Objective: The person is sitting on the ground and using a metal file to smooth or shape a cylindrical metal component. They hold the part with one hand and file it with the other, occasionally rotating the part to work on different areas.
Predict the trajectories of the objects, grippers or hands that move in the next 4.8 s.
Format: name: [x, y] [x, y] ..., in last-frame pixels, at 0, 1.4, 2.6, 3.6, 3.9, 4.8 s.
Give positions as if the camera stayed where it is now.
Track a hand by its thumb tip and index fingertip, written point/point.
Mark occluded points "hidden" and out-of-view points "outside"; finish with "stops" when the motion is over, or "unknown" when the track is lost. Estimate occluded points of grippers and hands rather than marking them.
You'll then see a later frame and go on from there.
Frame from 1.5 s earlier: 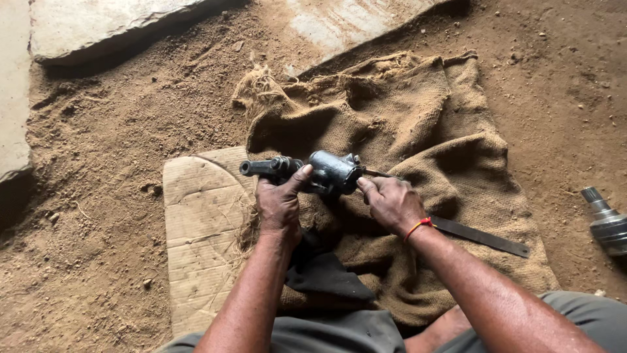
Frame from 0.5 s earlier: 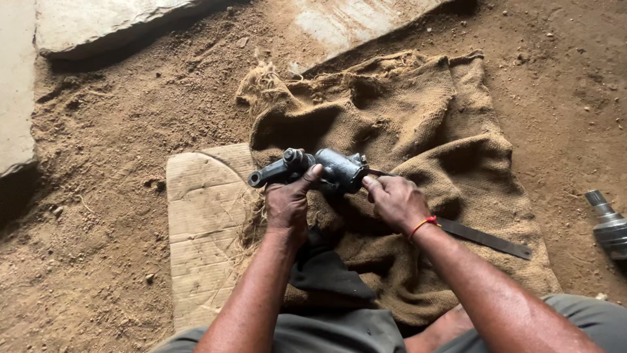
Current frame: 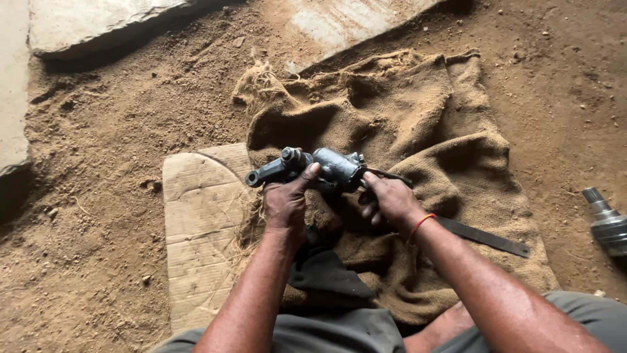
left hand: [316, 168]/[313, 172] [320, 166]/[305, 158] [321, 166]/[306, 158] [321, 167]/[306, 157] [329, 167]/[312, 158] [335, 177]/[324, 169]
right hand: [367, 174]/[360, 187] [364, 182]/[371, 189] [368, 175]/[365, 191] [365, 189]/[378, 191] [367, 188]/[378, 190] [381, 182]/[377, 196]

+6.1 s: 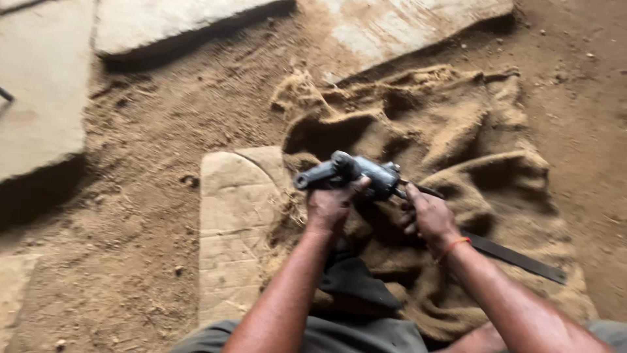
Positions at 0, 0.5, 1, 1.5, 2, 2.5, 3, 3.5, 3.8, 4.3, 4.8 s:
left hand: [366, 181]/[356, 172] [357, 180]/[355, 177] [360, 180]/[353, 178] [360, 178]/[346, 170] [359, 178]/[344, 167] stops
right hand: [412, 188]/[403, 205] [393, 197]/[402, 194] [395, 194]/[401, 196] [403, 185]/[399, 199] [403, 185]/[399, 198] [400, 186]/[397, 201] [394, 188]/[398, 201] [394, 191]/[398, 199] [397, 187]/[397, 202] [401, 186]/[396, 199] [395, 187]/[396, 204]

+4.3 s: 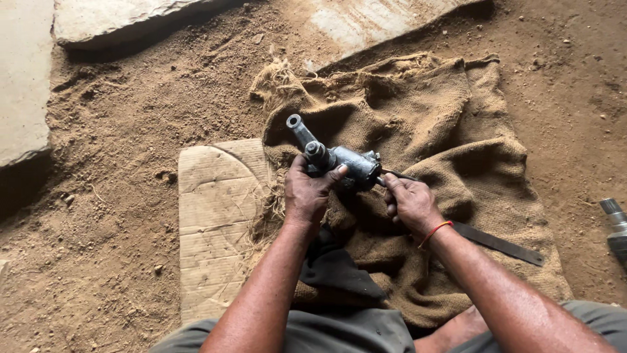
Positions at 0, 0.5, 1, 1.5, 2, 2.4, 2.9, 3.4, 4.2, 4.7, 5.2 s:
left hand: [345, 169]/[330, 158] [344, 168]/[328, 156] [344, 168]/[327, 157] [344, 169]/[327, 157] [345, 170]/[327, 158] [346, 170]/[329, 158] [343, 171]/[330, 167] [340, 175]/[332, 178] [345, 171]/[336, 167] [349, 176]/[340, 173] [342, 180]/[340, 178]

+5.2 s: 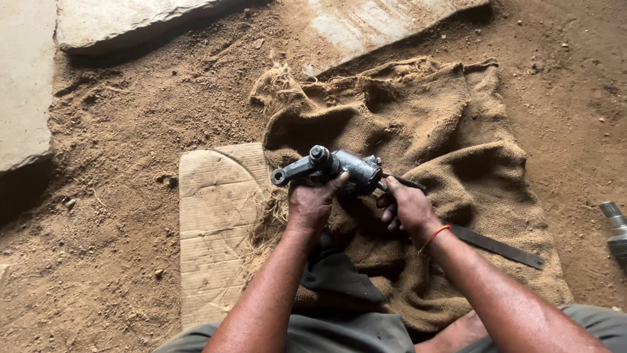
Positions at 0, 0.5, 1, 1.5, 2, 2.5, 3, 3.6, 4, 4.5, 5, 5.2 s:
left hand: [341, 183]/[339, 182] [343, 183]/[340, 183] [346, 178]/[331, 169] [346, 178]/[325, 164] [346, 177]/[329, 164] [346, 177]/[329, 165] [346, 177]/[330, 166] [345, 177]/[331, 163] [342, 177]/[303, 171] [339, 175]/[316, 184] [344, 175]/[299, 181] [343, 177]/[312, 184]
right hand: [389, 179]/[382, 201] [387, 184]/[381, 193] [378, 189]/[382, 191] [382, 185]/[386, 190] [386, 182]/[381, 196] [379, 188]/[382, 193] [380, 185]/[385, 191] [380, 188]/[388, 197] [375, 194]/[383, 196] [373, 187]/[378, 208] [372, 193]/[383, 195] [376, 187]/[380, 193]

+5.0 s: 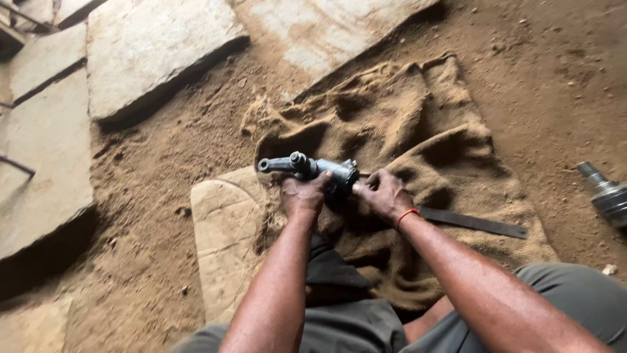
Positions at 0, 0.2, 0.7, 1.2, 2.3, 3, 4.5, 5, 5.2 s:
left hand: [330, 173]/[294, 185] [329, 175]/[306, 185] [331, 164]/[321, 177] [336, 166]/[325, 169] [329, 166]/[314, 165] [326, 162]/[297, 158] [327, 169]/[295, 158] stops
right hand: [358, 185]/[371, 186] [362, 180]/[370, 185] [363, 176]/[370, 185] [360, 173]/[371, 180] [359, 181]/[365, 182] [357, 183]/[364, 179] [362, 174]/[362, 191] [362, 173]/[364, 191] [357, 179]/[365, 185]

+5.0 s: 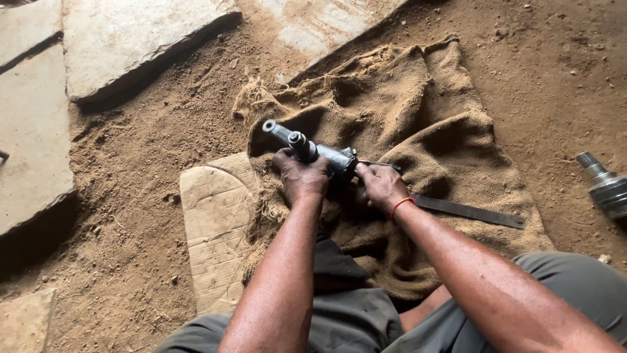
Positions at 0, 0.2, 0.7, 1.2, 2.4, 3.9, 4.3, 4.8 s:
metal steering gearbox with lever arm: [318, 155] [318, 154] [321, 152] [318, 150] [324, 155] [288, 180] [290, 183] [297, 178]
left hand: [322, 162]/[288, 151] [322, 161]/[284, 151] [327, 155]/[293, 147] [328, 153]/[292, 141] [327, 151]/[295, 152] [256, 158]/[277, 160] [252, 161]/[266, 161] [259, 153]/[273, 157]
right hand: [359, 166]/[361, 184] [354, 172]/[362, 178] [357, 168]/[363, 173] [353, 170]/[354, 171] [361, 179]/[363, 188] [336, 196]/[331, 197] [333, 187]/[330, 191] [333, 192]/[331, 190]

